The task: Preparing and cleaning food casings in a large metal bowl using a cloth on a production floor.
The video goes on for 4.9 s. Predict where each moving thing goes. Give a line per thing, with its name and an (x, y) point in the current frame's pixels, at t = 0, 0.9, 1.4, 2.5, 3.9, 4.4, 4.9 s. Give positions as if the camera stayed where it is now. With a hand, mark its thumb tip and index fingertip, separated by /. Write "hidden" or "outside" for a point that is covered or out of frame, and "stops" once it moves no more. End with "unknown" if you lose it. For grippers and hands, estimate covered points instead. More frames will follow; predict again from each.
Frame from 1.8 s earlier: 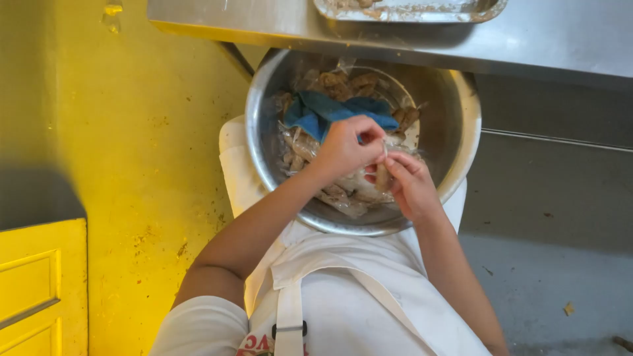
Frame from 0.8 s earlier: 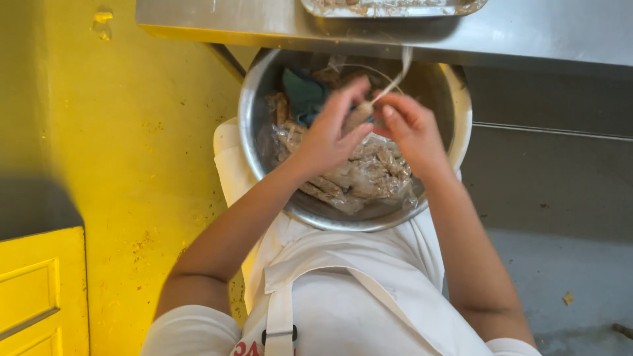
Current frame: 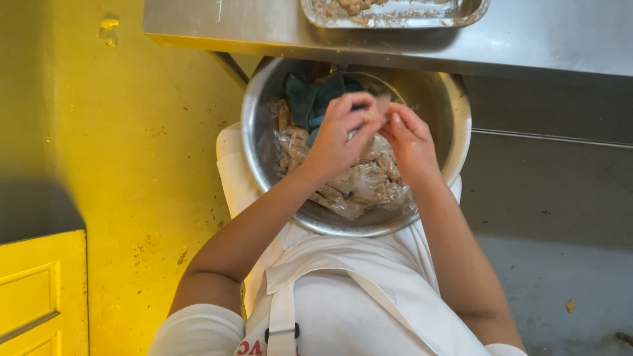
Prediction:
blue cloth: (316, 99) (316, 99) (316, 99) (316, 99) (316, 99) (316, 99) (340, 116)
sausage in clear casing: (381, 111) (371, 172) (396, 157) (378, 144) (362, 173) (365, 182) (385, 165)
left hand: (380, 126)/(377, 126) (360, 135)/(371, 120) (381, 157)/(380, 148) (375, 145)/(366, 102) (359, 176)/(359, 170) (364, 162)/(365, 159) (363, 149)/(360, 141)
right hand: (394, 117)/(385, 108) (369, 152)/(363, 162) (394, 155)/(390, 160) (379, 140)/(382, 144) (361, 176)/(367, 163) (370, 169)/(365, 165) (392, 154)/(382, 155)

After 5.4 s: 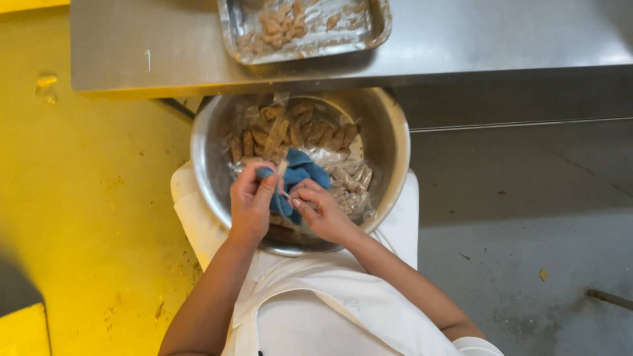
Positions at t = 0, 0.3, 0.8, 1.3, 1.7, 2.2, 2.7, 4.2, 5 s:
blue cloth: (295, 180) (274, 168) (276, 188) stops
sausage in clear casing: (295, 203) (323, 175) hidden hidden hidden hidden hidden hidden hidden
sausage in clear casing: hidden hidden hidden (351, 165) (345, 171) (334, 173) (327, 196) (407, 181) (327, 150)
left hand: (276, 171)/(277, 170) (318, 182)/(308, 155) (333, 130)/(328, 100) (319, 198)/(319, 192) (342, 145)/(351, 140) (334, 161)/(339, 160) (290, 119)/(297, 116) (339, 88)/(332, 100) (343, 169)/(353, 187)
right hand: (292, 199)/(287, 206) (329, 165)/(323, 161) (347, 147)/(342, 133) (353, 172)/(354, 166) (340, 193)/(345, 184) (331, 188)/(334, 177) (319, 168)/(313, 180) (405, 172)/(395, 182) (353, 139)/(347, 144)

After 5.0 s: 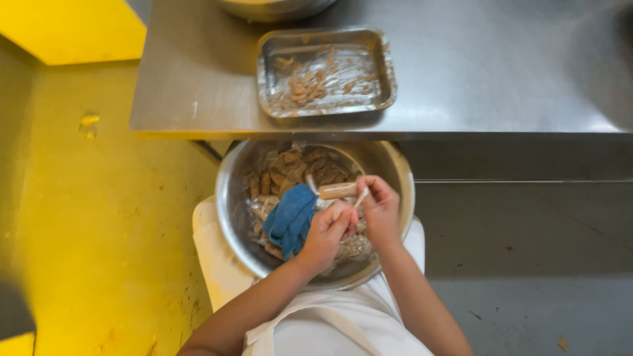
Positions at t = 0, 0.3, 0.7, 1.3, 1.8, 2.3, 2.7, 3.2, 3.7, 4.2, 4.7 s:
sausage in clear casing: (338, 191) (331, 217) (358, 195) (357, 204) (345, 219) (353, 212) (340, 220) (336, 231) (337, 233) (334, 241) (334, 242)
short white string: (194, 109) (194, 109) hidden hidden hidden hidden hidden (334, 227) (334, 231) (334, 235) (334, 238)
left hand: (352, 208)/(360, 224) (325, 207)/(325, 219) (221, 135)/(202, 118) (349, 201)/(356, 200) (234, 102)/(235, 97) (339, 217)/(346, 211) (333, 229)/(341, 222) (329, 229)/(330, 229) (330, 235)/(327, 232) (326, 236)/(327, 236) (327, 241)/(326, 240)
right hand: (361, 183)/(356, 187) (325, 225)/(326, 222) (378, 187)/(376, 185) (373, 193)/(375, 194) (367, 210)/(363, 209) (367, 208)/(364, 205) (351, 216)/(349, 214) (338, 230)/(333, 225) (333, 231)/(344, 223) (339, 237)/(344, 234) (336, 241)/(339, 237)

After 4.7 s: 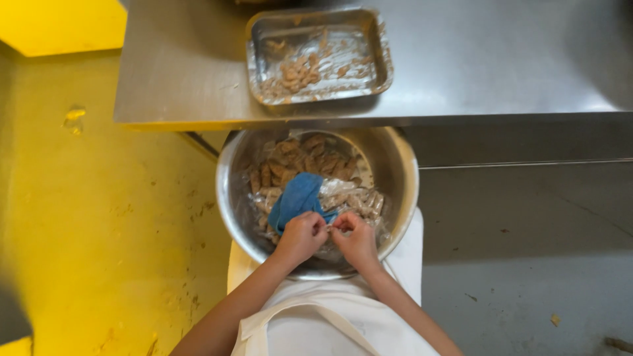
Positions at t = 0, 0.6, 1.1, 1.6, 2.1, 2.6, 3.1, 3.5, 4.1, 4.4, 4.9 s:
blue cloth: (298, 200) (298, 200) (314, 209) (294, 209) (294, 201) stops
sausage in clear casing: (330, 231) (338, 226) (342, 217) (315, 216) hidden hidden hidden hidden hidden hidden hidden
sausage in clear casing: hidden hidden hidden hidden hidden hidden (344, 188) (332, 225) (332, 223) (342, 197) (412, 224)
left hand: (323, 230)/(322, 229) (333, 215)/(336, 216) (337, 219)/(331, 200) (292, 191)/(289, 180) (315, 101)/(289, 62) (318, 189)/(315, 184) (344, 166)/(353, 167) (305, 139)/(314, 158) (309, 168)/(319, 182) (335, 198)/(338, 186) (304, 124)/(302, 127)
right hand: (332, 230)/(335, 225) (338, 220)/(333, 220) (340, 213)/(336, 208) (313, 213)/(307, 217) (351, 178)/(343, 175) (363, 211)/(356, 207) (350, 181)/(337, 172) (339, 203)/(333, 208) (333, 205)/(325, 213) (336, 197)/(332, 197) (419, 212)/(407, 221)

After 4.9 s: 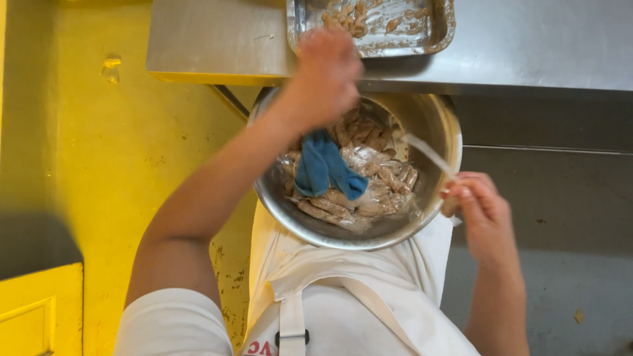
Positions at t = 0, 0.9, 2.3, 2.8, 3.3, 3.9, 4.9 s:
blue cloth: (324, 168) (324, 168) (324, 168) (324, 168) (324, 168) (324, 168) (345, 169)
sausage in clear casing: (450, 202) (382, 170) (385, 144) (378, 165) (370, 183) (352, 198) (354, 196)
left hand: (343, 80)/(342, 83) (378, 165)/(382, 159) (364, 139)/(363, 148) (260, 34)/(262, 12) (367, 181)/(366, 181) (350, 199)/(352, 195) (345, 188)/(344, 176)
right hand: (460, 190)/(445, 198) (377, 165)/(379, 171) (390, 146)/(390, 144) (399, 162)/(399, 159) (374, 183)/(371, 180) (354, 199)/(354, 198) (351, 192)/(349, 198)

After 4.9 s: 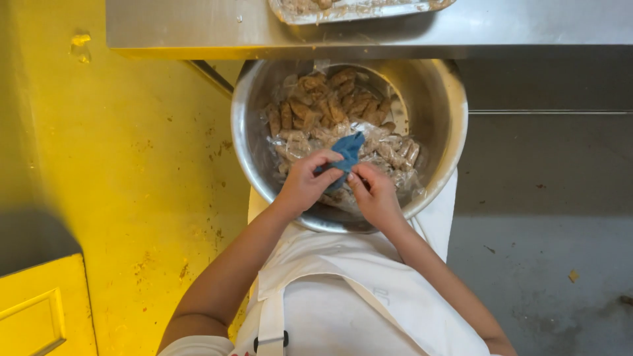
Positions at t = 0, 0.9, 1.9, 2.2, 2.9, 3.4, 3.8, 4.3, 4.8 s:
blue cloth: (344, 155) (276, 190) stops
sausage in clear casing: hidden hidden (393, 173) (360, 163) (586, 149) (378, 179) (404, 156) (421, 163) (390, 154)
left hand: (344, 170)/(342, 157) (353, 16)/outside (381, 162)/(387, 154) (363, 95)/(375, 110) (350, 135)/(355, 136) (371, 163)/(381, 148) (393, 154)/(393, 143) (305, 48)/outside (312, 60)/(298, 5)
right hand: (351, 173)/(348, 179) (363, 125)/(362, 114) (459, 132)/(451, 114) (374, 139)/(364, 126) outside/(632, 126) (375, 150)/(360, 155) (408, 149)/(401, 161) (423, 155)/(410, 167) (385, 150)/(384, 155)

